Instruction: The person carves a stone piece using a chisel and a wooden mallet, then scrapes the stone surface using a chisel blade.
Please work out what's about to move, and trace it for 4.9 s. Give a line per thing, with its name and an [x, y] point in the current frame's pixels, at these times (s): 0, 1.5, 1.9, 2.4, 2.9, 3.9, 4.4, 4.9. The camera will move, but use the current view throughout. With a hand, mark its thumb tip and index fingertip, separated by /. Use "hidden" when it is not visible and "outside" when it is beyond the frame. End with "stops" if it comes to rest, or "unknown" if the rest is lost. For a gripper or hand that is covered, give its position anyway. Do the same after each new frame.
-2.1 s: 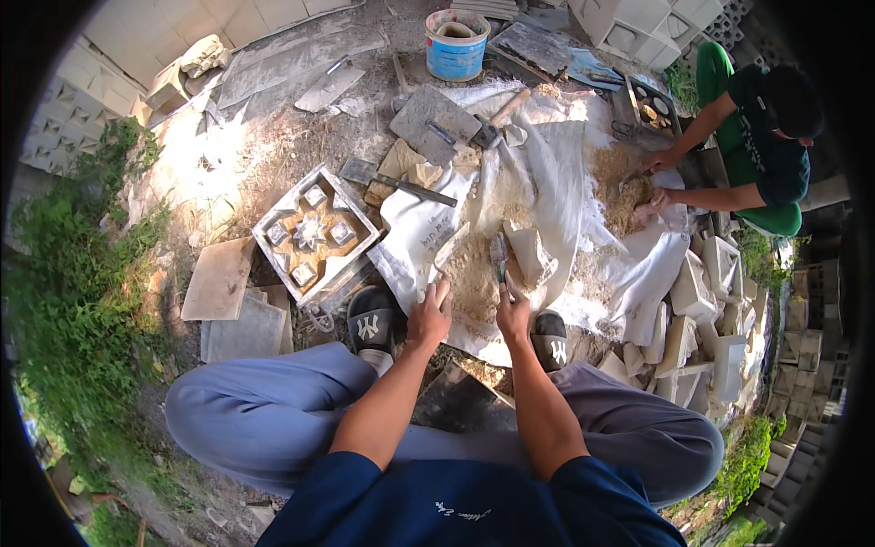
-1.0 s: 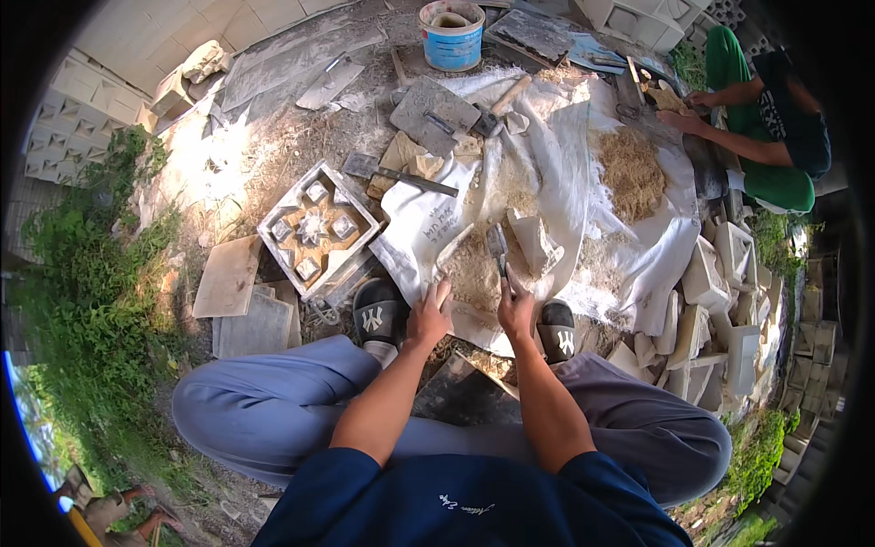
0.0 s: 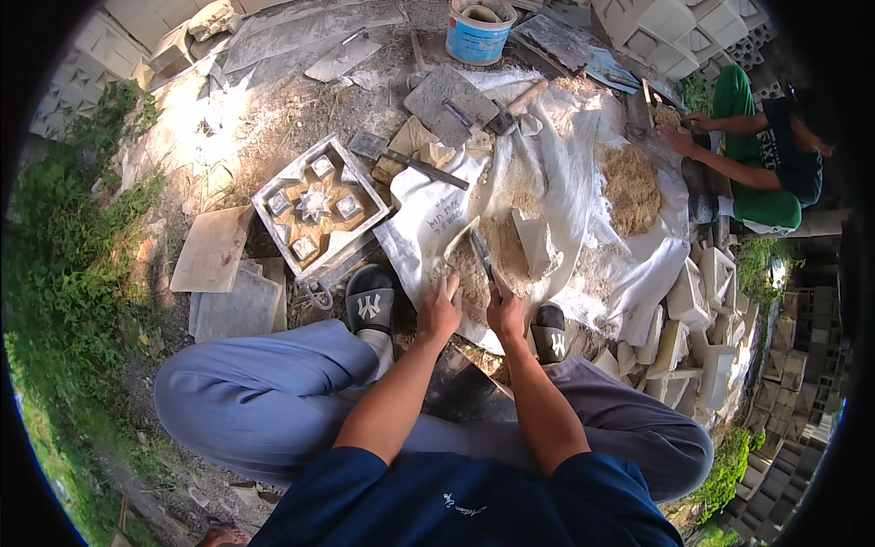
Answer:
metal chisel blade: [483, 257] [482, 256] [489, 251] [478, 261] [498, 247] [496, 240] [486, 259] [486, 265]

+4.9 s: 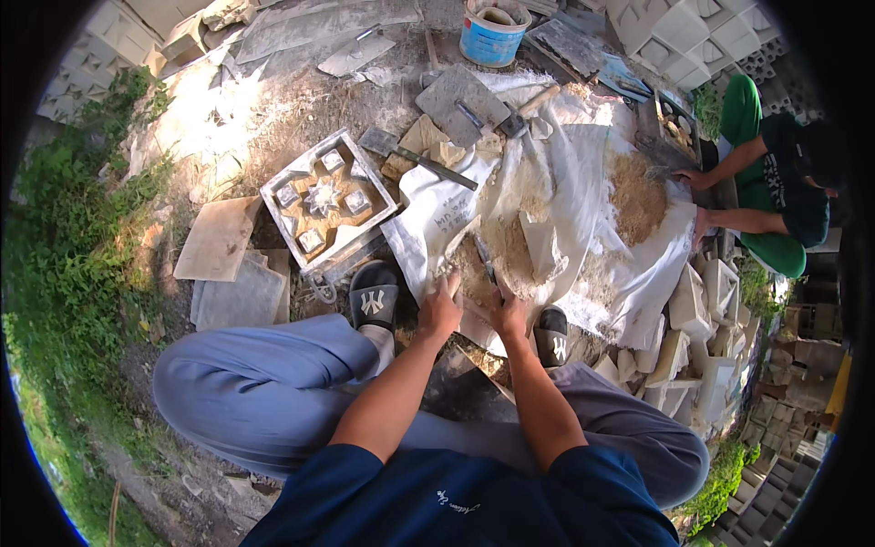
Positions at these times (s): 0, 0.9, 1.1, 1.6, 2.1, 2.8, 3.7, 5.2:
metal chisel blade: [487, 264] [477, 264] [481, 247] [492, 242] [489, 243] [495, 242] [487, 242] [480, 258]

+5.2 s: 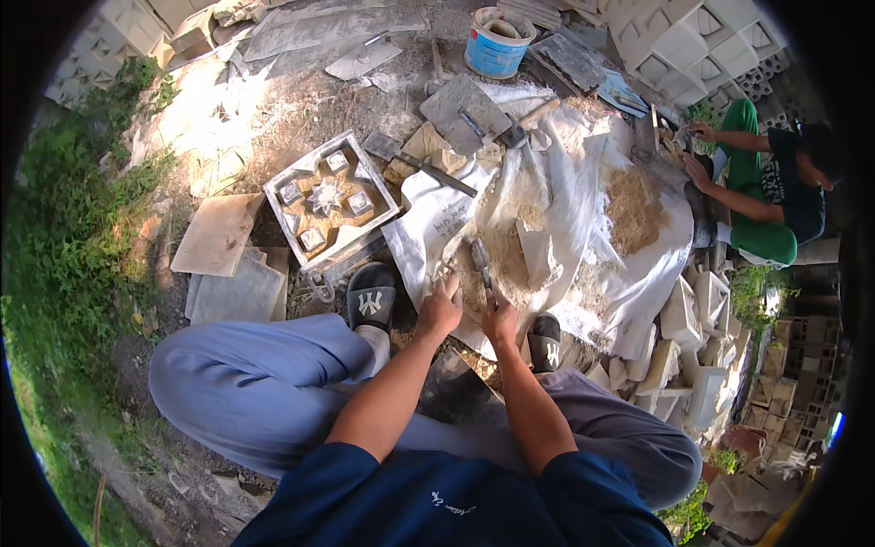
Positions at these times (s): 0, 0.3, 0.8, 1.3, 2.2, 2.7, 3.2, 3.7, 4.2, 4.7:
metal chisel blade: [483, 265] [488, 248] [490, 263] [494, 271] [517, 250] [474, 280] [479, 275] [509, 268] [468, 274] [474, 270]
left hand: [459, 294]/[452, 279] [460, 293]/[449, 278] [463, 294]/[448, 283] [462, 290]/[452, 280] [461, 293]/[445, 281] [453, 289]/[438, 277] [444, 312]/[428, 302] [456, 306]/[444, 291] [448, 319]/[438, 296] [449, 317]/[441, 296]
right hand: [491, 291]/[495, 280] [495, 282]/[499, 269] [495, 291]/[499, 277] [501, 289]/[507, 275] [513, 280]/[517, 269] [494, 303]/[495, 291] [496, 302]/[498, 292] [514, 297]/[515, 289] [487, 304]/[488, 294] [488, 301]/[488, 286]

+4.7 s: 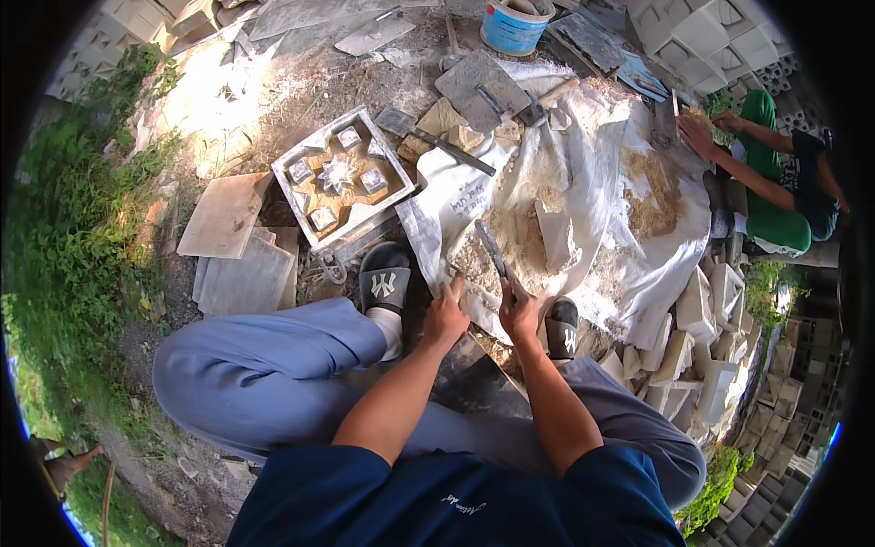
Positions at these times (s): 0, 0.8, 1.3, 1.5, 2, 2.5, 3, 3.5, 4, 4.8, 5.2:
metal chisel blade: [491, 250] [481, 258] [489, 256] [488, 267] [480, 271] [478, 268] [479, 263] [479, 271] [483, 273] [485, 256] [490, 249]
left hand: [464, 299]/[457, 277] [463, 299]/[456, 275] [463, 300]/[458, 274] [466, 301]/[461, 274] [463, 301]/[451, 281] [459, 302]/[442, 286] [453, 310]/[437, 296] [455, 310]/[446, 289] [456, 312]/[448, 289] [455, 311]/[441, 292] [453, 309]/[446, 286]
right hand: [505, 283]/[505, 268] [501, 290]/[501, 273] [503, 288]/[503, 272] [501, 294]/[501, 280] [496, 299]/[497, 282] [498, 295]/[498, 281] [497, 293]/[496, 277] [498, 300]/[499, 283] [504, 298]/[504, 284] [502, 291]/[502, 272] [504, 286]/[503, 269]

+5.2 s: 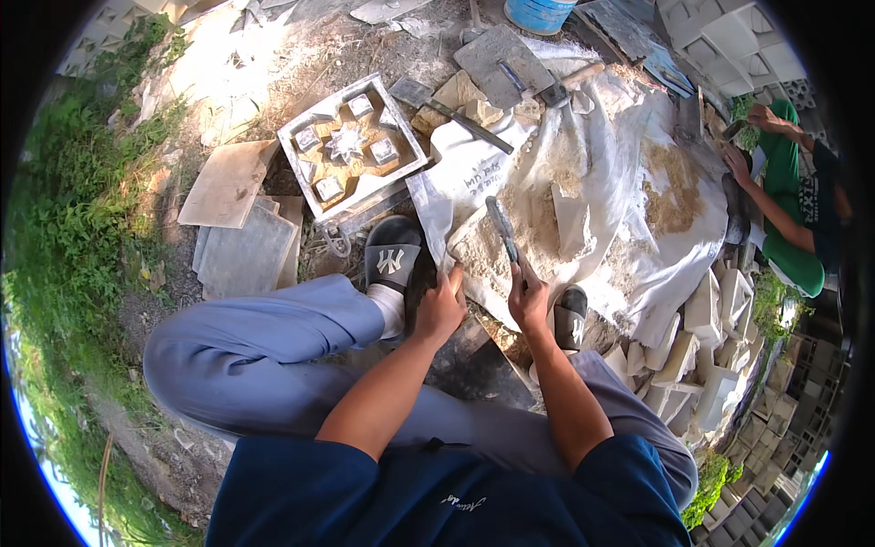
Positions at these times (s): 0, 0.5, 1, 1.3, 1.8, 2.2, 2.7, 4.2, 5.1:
metal chisel blade: [503, 230] [505, 233] [500, 244] [501, 232] [512, 220] [509, 223] [510, 232] [494, 252] [507, 244]
right hand: [516, 269]/[516, 252] [516, 272]/[518, 256] [512, 278]/[514, 262] [515, 266]/[518, 251] [520, 262]/[524, 251] [519, 262]/[522, 250] [520, 269]/[523, 256] [510, 279]/[514, 272] [519, 274]/[521, 265]

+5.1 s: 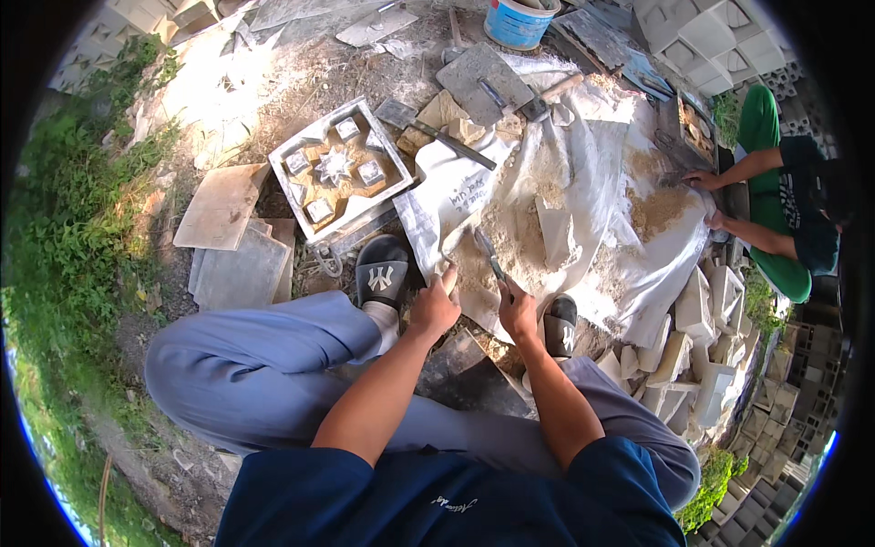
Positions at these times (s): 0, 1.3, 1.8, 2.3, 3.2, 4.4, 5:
metal chisel blade: [489, 257] [490, 255] [495, 243] [506, 228] [496, 231] [500, 237] [516, 251]
right hand: [503, 285]/[505, 277] [504, 277]/[507, 270] [509, 270]/[512, 265] [516, 260]/[518, 255] [507, 267]/[509, 258] [510, 271]/[513, 262] [525, 274]/[527, 267]

